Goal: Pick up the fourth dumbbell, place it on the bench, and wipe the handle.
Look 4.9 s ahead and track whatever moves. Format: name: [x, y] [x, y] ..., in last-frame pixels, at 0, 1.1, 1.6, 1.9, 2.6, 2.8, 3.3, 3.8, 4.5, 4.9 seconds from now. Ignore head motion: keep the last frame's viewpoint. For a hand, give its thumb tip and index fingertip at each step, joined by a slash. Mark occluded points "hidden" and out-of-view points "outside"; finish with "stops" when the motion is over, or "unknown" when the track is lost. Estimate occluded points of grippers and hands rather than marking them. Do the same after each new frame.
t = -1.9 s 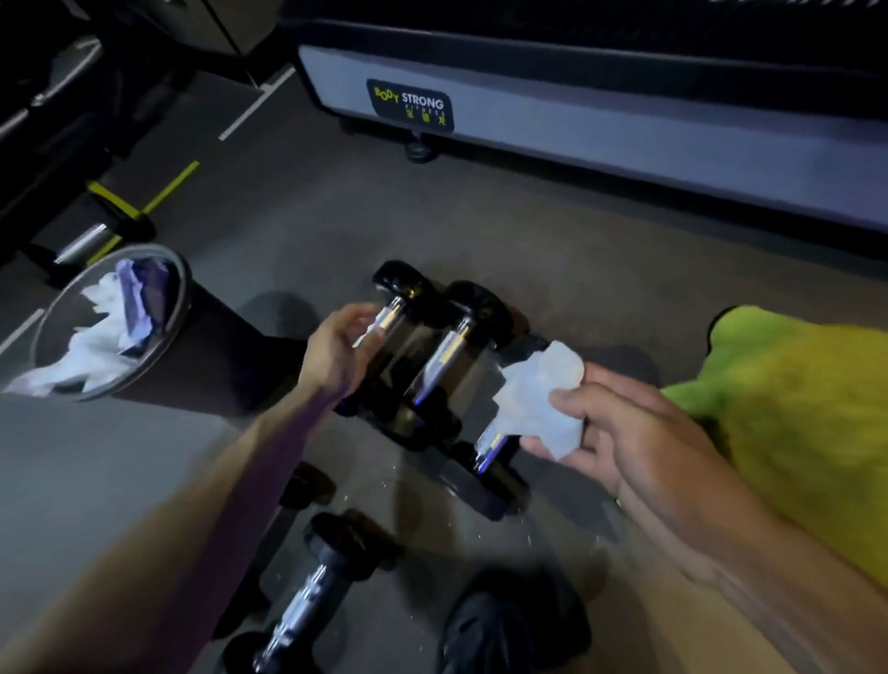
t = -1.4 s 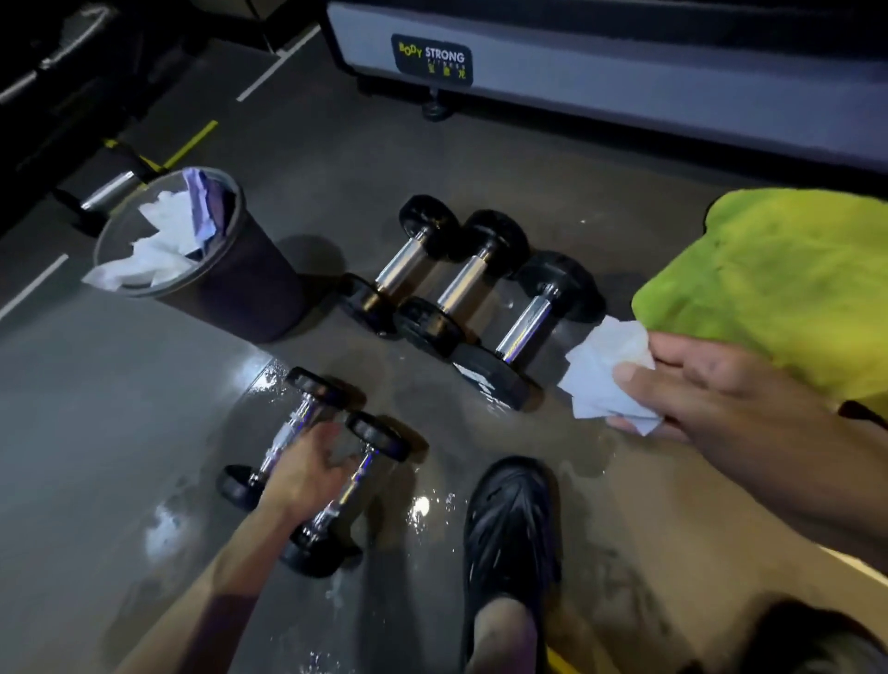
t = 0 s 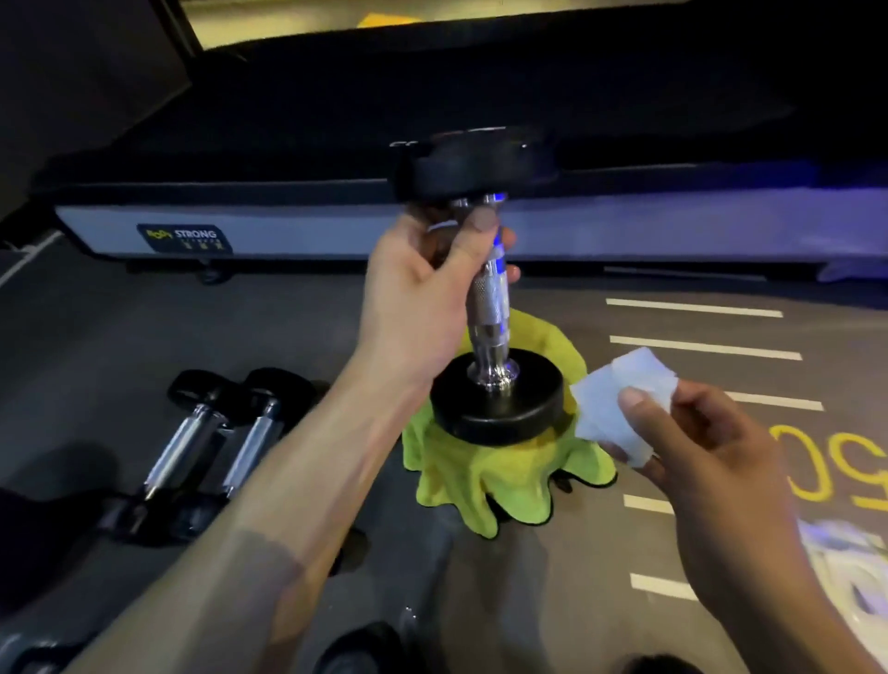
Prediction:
white wet wipe: [620, 402] [457, 395] [457, 396] [480, 405] [511, 357] [501, 364] [481, 331] [497, 269] [507, 238] [493, 262]
small black dumbbell with chrome handle: [487, 295] [488, 316] [489, 313] [492, 321] [488, 298] [496, 298] [499, 288] [499, 291] [504, 283] [495, 278]
left hand: [482, 222]/[485, 217] [501, 258]/[503, 243] [504, 258]/[503, 244] [507, 280]/[382, 138] [514, 240]/[450, 136] [532, 246]/[471, 137] [523, 238]/[467, 145] [485, 148]/[485, 136] [483, 146]/[490, 139] [464, 138]/[473, 132]
right hand: [630, 393]/[636, 404] [471, 416]/[463, 421] [474, 397]/[458, 403] [488, 403]/[474, 397] [525, 378]/[507, 364] [508, 372]/[486, 358] [492, 340]/[486, 343] [524, 291]/[507, 282] [531, 259]/[522, 239] [514, 297]/[495, 256]

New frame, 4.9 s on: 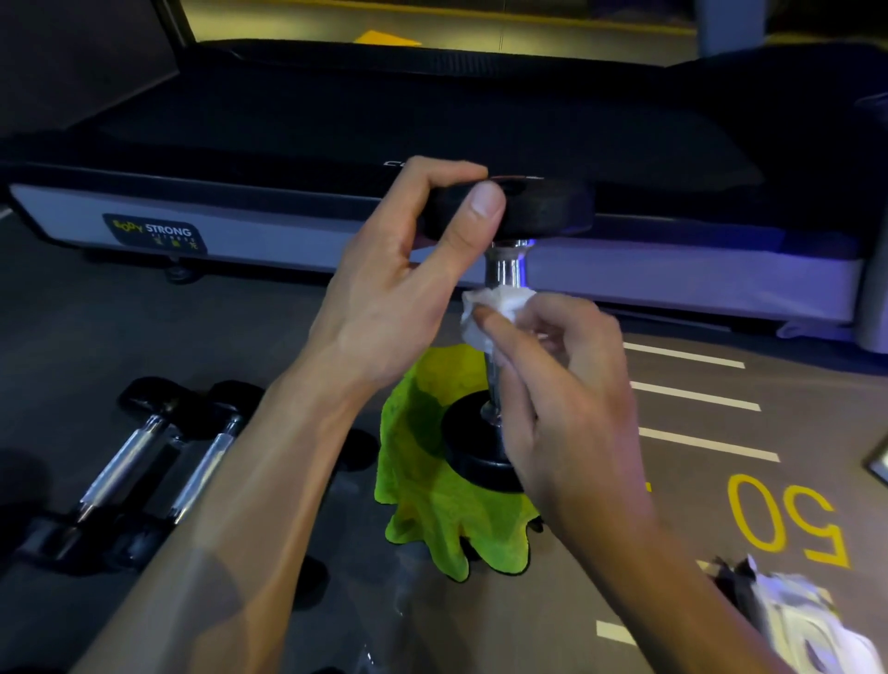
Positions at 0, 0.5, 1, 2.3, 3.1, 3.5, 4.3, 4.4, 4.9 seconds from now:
white wet wipe: [495, 308] [546, 274] [524, 271] [502, 369] [503, 430] [481, 391] [497, 413] [491, 422] [520, 411]
small black dumbbell with chrome handle: [506, 336] [507, 336] [508, 338] [516, 335] [495, 350] [492, 345] [486, 340] [491, 342] [487, 348]
left hand: [484, 190]/[489, 180] [484, 189]/[490, 179] [493, 191]/[499, 181] [507, 195]/[506, 185] [518, 226]/[483, 206] [508, 223]/[482, 203] [492, 208]/[472, 199] [502, 208]/[478, 198] [492, 217]/[483, 201]
right hand: [513, 346]/[497, 303] [557, 266]/[551, 244] [546, 281]/[547, 255] [531, 415]/[486, 375] [501, 448]/[495, 455] [485, 403]/[481, 403] [510, 431]/[501, 434] [502, 442]/[492, 454] [527, 422]/[517, 426]

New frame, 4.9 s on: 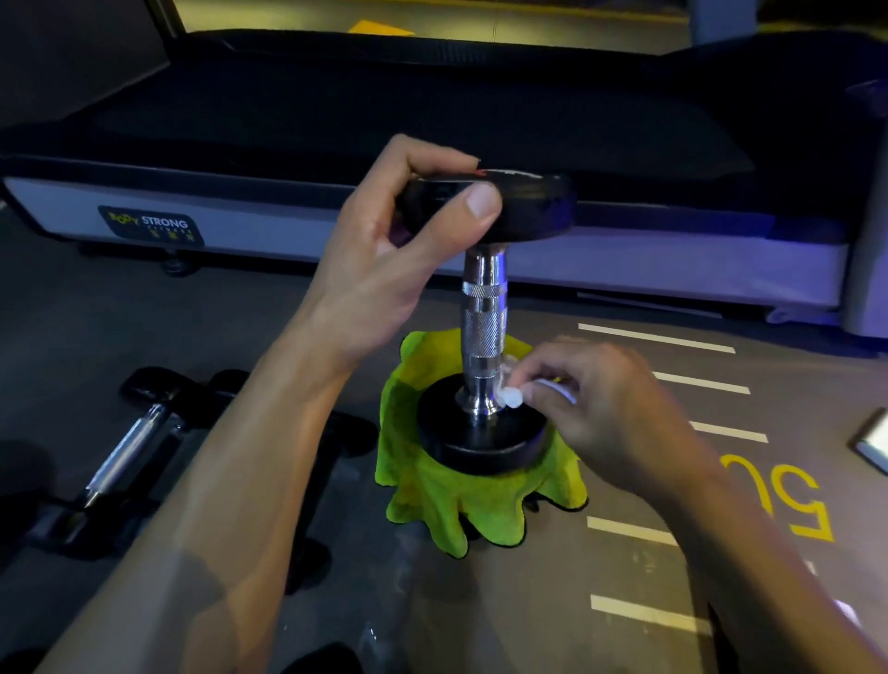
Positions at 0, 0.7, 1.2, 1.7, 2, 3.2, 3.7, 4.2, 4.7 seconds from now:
white wet wipe: [515, 388] [468, 360] [490, 275] [501, 263] [498, 237] [478, 386] [483, 397] [487, 399] [481, 392]
left hand: [487, 196]/[478, 183] [492, 190]/[480, 177] [478, 184]/[463, 180] [481, 180]/[466, 181] [481, 184]/[460, 186] [489, 190]/[487, 156] [516, 195]/[476, 173] [500, 188]/[469, 171] [496, 198]/[470, 177]
right hand: [522, 398]/[513, 401] [470, 375]/[465, 369] [491, 271]/[480, 258] [516, 259]/[513, 243] [503, 243]/[509, 242] [508, 406]/[466, 402] [512, 406]/[482, 409] [506, 396]/[485, 412] [479, 411]/[484, 409]

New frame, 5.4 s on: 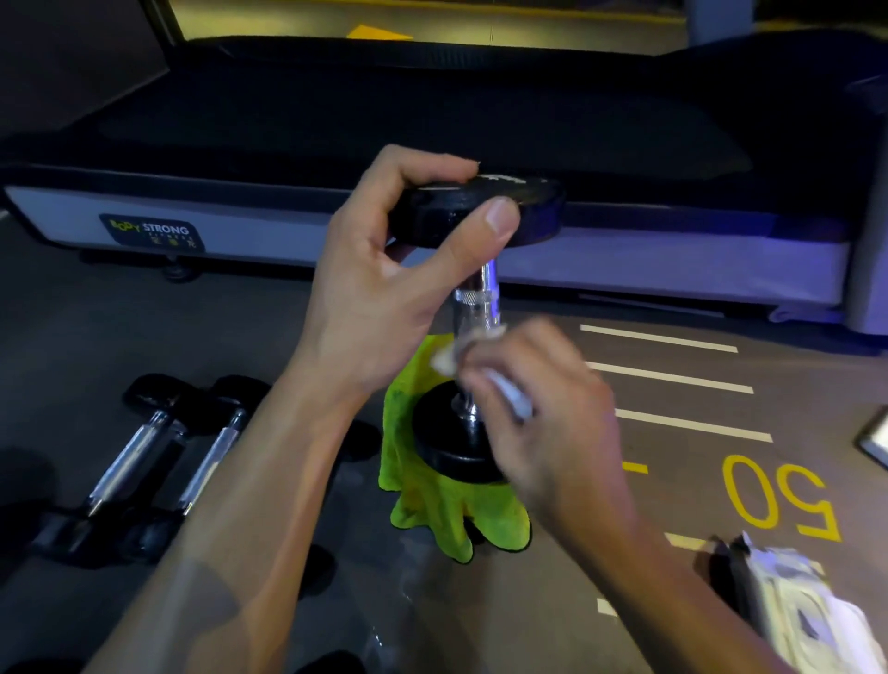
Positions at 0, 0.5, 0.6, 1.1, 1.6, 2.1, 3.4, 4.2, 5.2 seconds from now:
white wet wipe: [469, 357] [463, 274] [455, 260] [490, 288] [480, 255] [491, 252] [542, 260] [546, 285] [473, 277]
left hand: [498, 208]/[475, 181] [457, 186]/[464, 184] [445, 175]/[459, 182] [440, 181]/[454, 181] [454, 175]/[468, 178] [457, 177]/[468, 178] [467, 174]/[470, 166] [467, 172]/[470, 169] [455, 179]/[460, 169]
right hand: [474, 368]/[466, 367] [503, 294]/[490, 278] [486, 291]/[472, 268] [495, 317]/[477, 298] [507, 273]/[513, 235] [493, 270]/[491, 258] [571, 230]/[541, 252] [544, 295]/[517, 317] [500, 229]/[435, 247]

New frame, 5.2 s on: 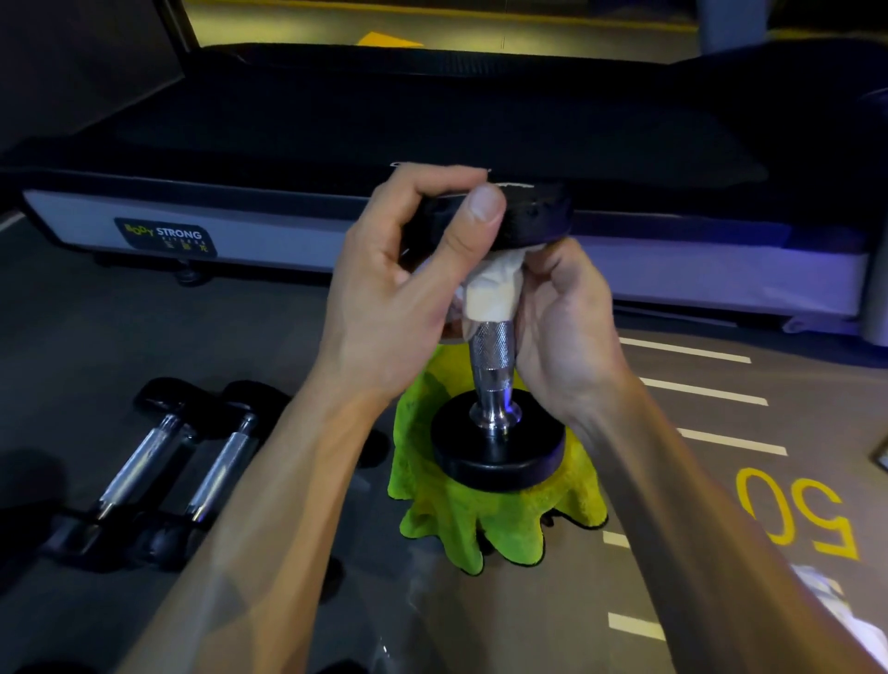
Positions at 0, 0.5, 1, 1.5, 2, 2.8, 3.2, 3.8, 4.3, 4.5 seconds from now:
white wet wipe: [491, 289] [523, 288] [518, 335] [523, 334] [540, 318] [498, 366] [496, 318] [507, 450] [418, 454] [478, 490]
small black dumbbell with chrome handle: [493, 342] [506, 346] [520, 349] [523, 352] [520, 354] [500, 352] [497, 351] [486, 347] stops
left hand: [479, 193]/[482, 182] [535, 194]/[524, 185] [556, 204]/[541, 189] [557, 201]/[544, 187] [563, 211]/[545, 192] [520, 213]/[510, 192] [511, 214]/[501, 194] [490, 205]/[478, 192] [503, 223]/[491, 202] [500, 224]/[488, 199]
right hand: [521, 242]/[453, 259] [530, 254]/[483, 290] [508, 288]/[471, 307] [514, 281]/[488, 291] [533, 273]/[501, 298] [472, 365]/[468, 378] [468, 319]/[483, 369] [510, 474]/[490, 428] [424, 490]/[420, 430] [479, 509]/[437, 478]

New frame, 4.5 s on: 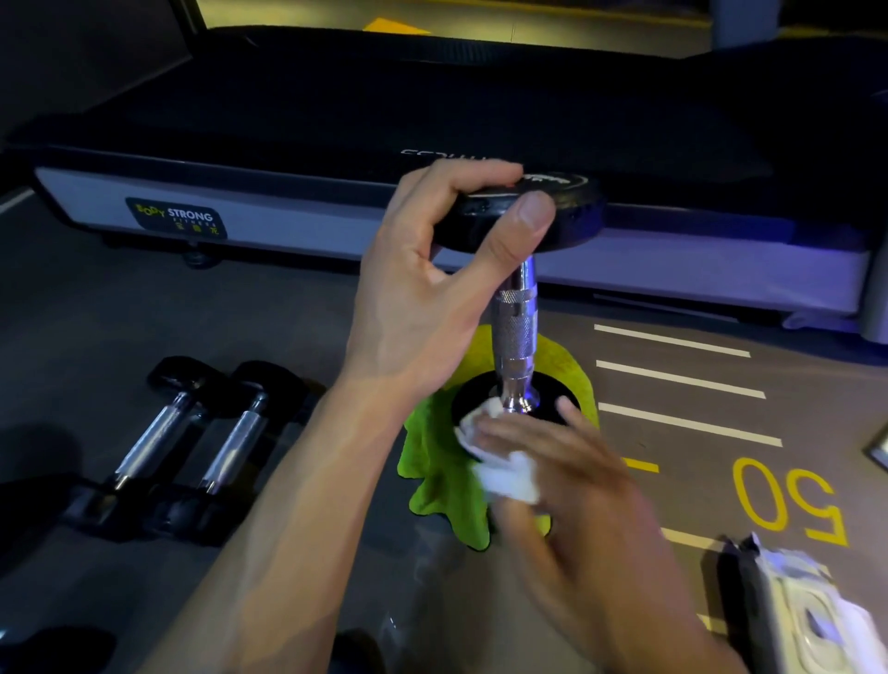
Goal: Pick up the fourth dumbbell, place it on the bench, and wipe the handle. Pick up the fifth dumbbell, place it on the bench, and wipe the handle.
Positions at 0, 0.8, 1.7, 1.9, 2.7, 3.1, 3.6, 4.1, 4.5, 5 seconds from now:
white wet wipe: [499, 457] [525, 386] [527, 296] [518, 332] [597, 438] [378, 615] [244, 660] outside [252, 653] [354, 538]
small black dumbbell with chrome handle: [515, 325] [547, 342] [517, 332] [515, 328] [512, 373] [191, 605] outside outside stops
small black dumbbell with chrome handle: hidden hidden hidden hidden outside outside outside outside outside [11, 625]
left hand: [533, 202]/[520, 178] [602, 218]/[585, 185] [538, 212]/[525, 184] [530, 201]/[521, 176] [536, 345]/[532, 352] [225, 591]/[195, 632] outside outside outside [37, 578]/[57, 566]
right hand: [501, 474]/[459, 446] [501, 406]/[491, 378] [476, 295]/[486, 278] [480, 299]/[481, 315] [619, 414]/[545, 401] [364, 592]/[347, 578] [283, 592]/[227, 624] [260, 610]/[214, 641] [229, 593]/[238, 619] [394, 525]/[331, 523]

